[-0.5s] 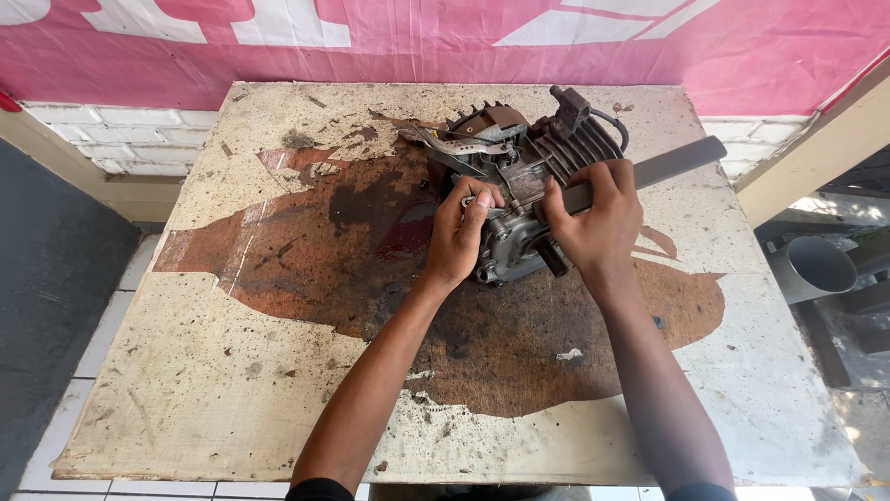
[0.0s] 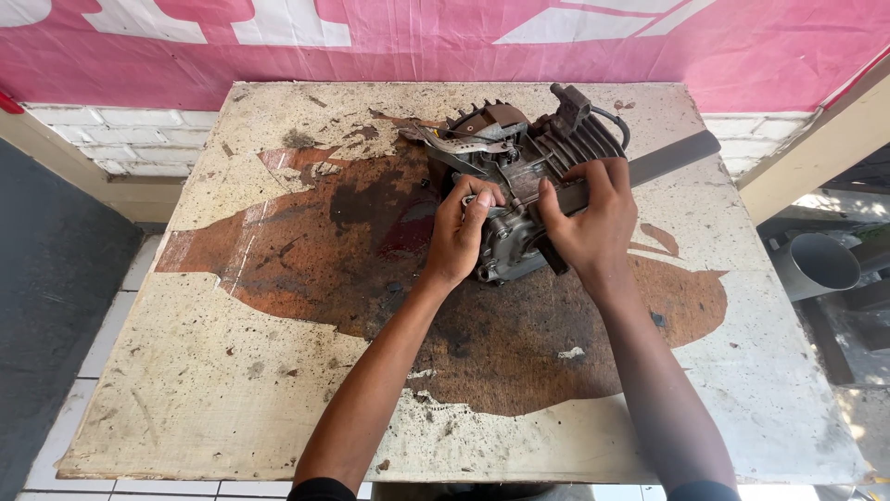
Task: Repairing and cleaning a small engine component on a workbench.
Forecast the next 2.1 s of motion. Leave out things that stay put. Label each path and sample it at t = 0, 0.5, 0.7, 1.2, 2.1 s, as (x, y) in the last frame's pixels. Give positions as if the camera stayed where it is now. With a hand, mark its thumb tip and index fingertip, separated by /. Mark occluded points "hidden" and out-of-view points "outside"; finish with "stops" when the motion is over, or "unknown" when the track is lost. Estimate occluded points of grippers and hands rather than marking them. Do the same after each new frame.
long flat gray metal bar: (637, 170) (625, 174) (617, 174) (632, 174) (626, 171)
right hand: (543, 186)/(568, 183) (531, 192)/(554, 190) (516, 199)/(542, 190) (538, 184)/(559, 185) (530, 188)/(555, 188)

